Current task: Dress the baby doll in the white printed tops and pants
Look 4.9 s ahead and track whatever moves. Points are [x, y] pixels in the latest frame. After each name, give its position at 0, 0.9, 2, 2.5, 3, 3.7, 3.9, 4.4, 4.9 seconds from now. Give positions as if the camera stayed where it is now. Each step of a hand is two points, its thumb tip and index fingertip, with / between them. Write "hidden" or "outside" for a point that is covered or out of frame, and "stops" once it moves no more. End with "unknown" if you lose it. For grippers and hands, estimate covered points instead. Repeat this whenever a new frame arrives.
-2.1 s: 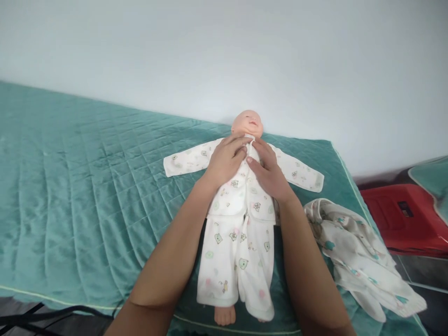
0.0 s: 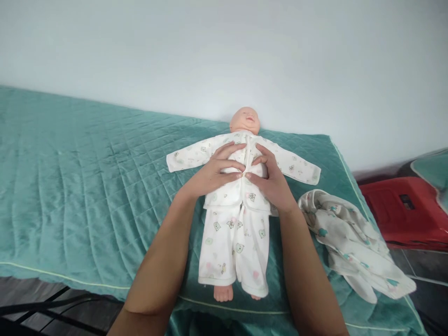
white top with bear print: [242, 173] [242, 172] [239, 168] [210, 164] [204, 164] [208, 173] [207, 178] [201, 171] [201, 178]
left hand: [243, 176]/[247, 174] [246, 177]/[247, 176] [237, 169]/[236, 171] [205, 145]/[203, 146] [190, 152]/[194, 147] [213, 148]/[217, 138] [205, 150]/[212, 138] [196, 151]/[202, 143] [206, 159]/[202, 144]
right hand: [247, 175]/[252, 166] [247, 169]/[253, 169] [266, 162]/[272, 154] [275, 163]/[282, 151] [280, 164]/[277, 156] [272, 155]/[268, 142] [280, 155]/[273, 145] [272, 145]/[266, 139] [209, 155]/[204, 150]

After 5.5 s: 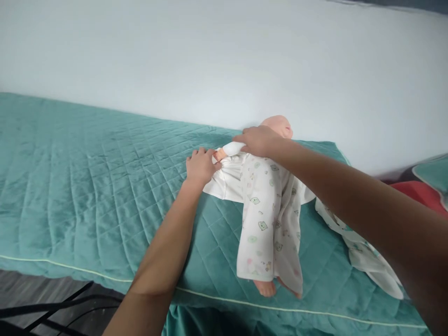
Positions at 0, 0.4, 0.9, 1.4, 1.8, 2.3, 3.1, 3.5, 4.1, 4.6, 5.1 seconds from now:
baby doll: [272, 177] [271, 180] [263, 177] [258, 176] [258, 179] [253, 176] [245, 172] [243, 169] [243, 171] [251, 175] [254, 172]
white top with bear print: [227, 179] [227, 179] [224, 177] [293, 183] [296, 182] [294, 182] [290, 182] [287, 178] [289, 180] [291, 180] [294, 179]
white pants with bear print: [270, 220] [270, 220] [270, 220] [270, 220] [270, 220] [270, 220] [270, 220] [270, 220] [270, 220] [270, 220] [257, 211]
left hand: [219, 164]/[215, 155] [219, 157]/[212, 152] [224, 157]/[220, 149] [221, 161]/[218, 147] [294, 162]/[289, 161] [290, 159]/[289, 157] [285, 159]/[287, 154] [281, 148]/[283, 145] [280, 150]/[282, 146] [282, 156]/[279, 151] [247, 153]/[241, 147]
right hand: [243, 149]/[237, 145] [241, 150]/[236, 145] [267, 137]/[262, 133] [299, 161]/[296, 154] [299, 160]/[301, 158] [302, 160]/[301, 158] [304, 158]/[303, 159] [310, 158]/[311, 159] [312, 161]/[313, 156] [304, 160]/[300, 152] [276, 161]/[273, 148]

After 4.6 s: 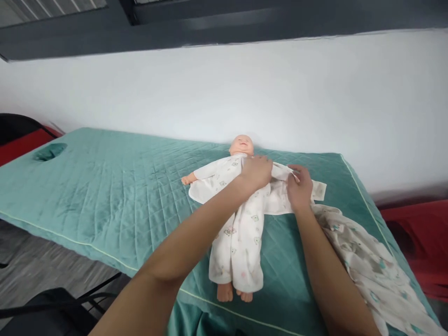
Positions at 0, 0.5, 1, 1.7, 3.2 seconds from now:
white pants with bear print: [239, 235] [233, 220] [229, 227] [234, 234] [235, 236]
left hand: [268, 171]/[268, 167] [233, 169]/[231, 163] [231, 174]/[230, 178] [221, 184]/[222, 185] [225, 211]/[224, 203]
right hand: [291, 175]/[288, 167] [258, 177]/[259, 164] [233, 185]/[239, 169] [243, 197]/[263, 206] [255, 225]/[259, 229]

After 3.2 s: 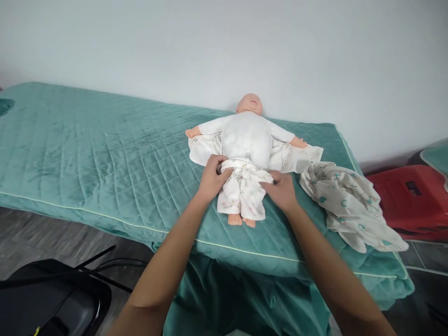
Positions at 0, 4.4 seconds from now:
baby doll: [246, 142] [177, 121]
white pants with bear print: [243, 189] [181, 189]
left hand: [231, 169]/[228, 162] [155, 116]/[174, 133]
right hand: [260, 180]/[263, 184] [185, 95]/[201, 97]

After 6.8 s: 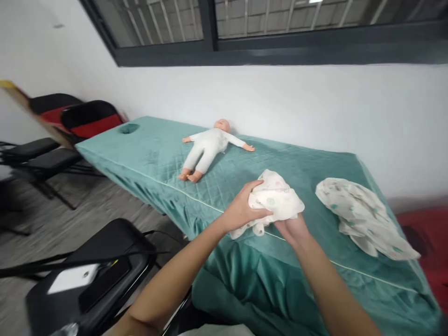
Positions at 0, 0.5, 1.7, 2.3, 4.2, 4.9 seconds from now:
white top with bear print: [280, 198] [141, 233] [131, 241] stops
white pants with bear print: [265, 203] [121, 224] [120, 266] hidden hidden hidden
white top with teal print: [349, 205] [349, 205] [349, 205] [335, 191] [274, 181] [275, 182]
white pants with teal print: [371, 231] [371, 231] [371, 231] [350, 217] [379, 194] [366, 227]
left hand: [270, 212]/[263, 182] [131, 225]/[113, 226] [158, 220]/[150, 215] [286, 187]/[286, 184] [258, 169]/[262, 166] [259, 170]/[263, 167]
right hand: [276, 195]/[267, 183] [249, 235]/[242, 231] [291, 255]/[281, 249] [342, 206]/[352, 196] [387, 186]/[388, 180] [354, 216]/[344, 204]

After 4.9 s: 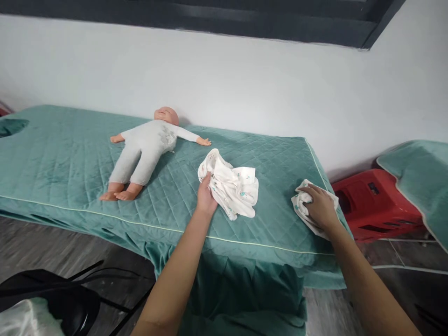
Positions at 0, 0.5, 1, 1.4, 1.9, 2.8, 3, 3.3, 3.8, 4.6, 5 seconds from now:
white top with teal print: [230, 185] [231, 184] [237, 160] [250, 160] [238, 184] [237, 174] [241, 169] stops
left hand: [211, 172]/[216, 167] [218, 165]/[213, 160] [215, 131]/[215, 128] [196, 132]/[196, 126] [227, 168]/[231, 166] [227, 158]/[222, 147] [231, 154]/[227, 144] [231, 152]/[226, 145] [231, 156]/[225, 151] [215, 180]/[222, 174] [188, 167]/[188, 155]
right hand: [304, 201]/[297, 191] [250, 190]/[255, 175] [268, 134]/[256, 130] [306, 144]/[292, 138] [243, 170]/[239, 162] [244, 162]/[253, 150] [247, 156]/[256, 146] [247, 155]/[256, 146] [244, 158]/[254, 153] [237, 196]/[243, 181] [230, 183]/[234, 170]

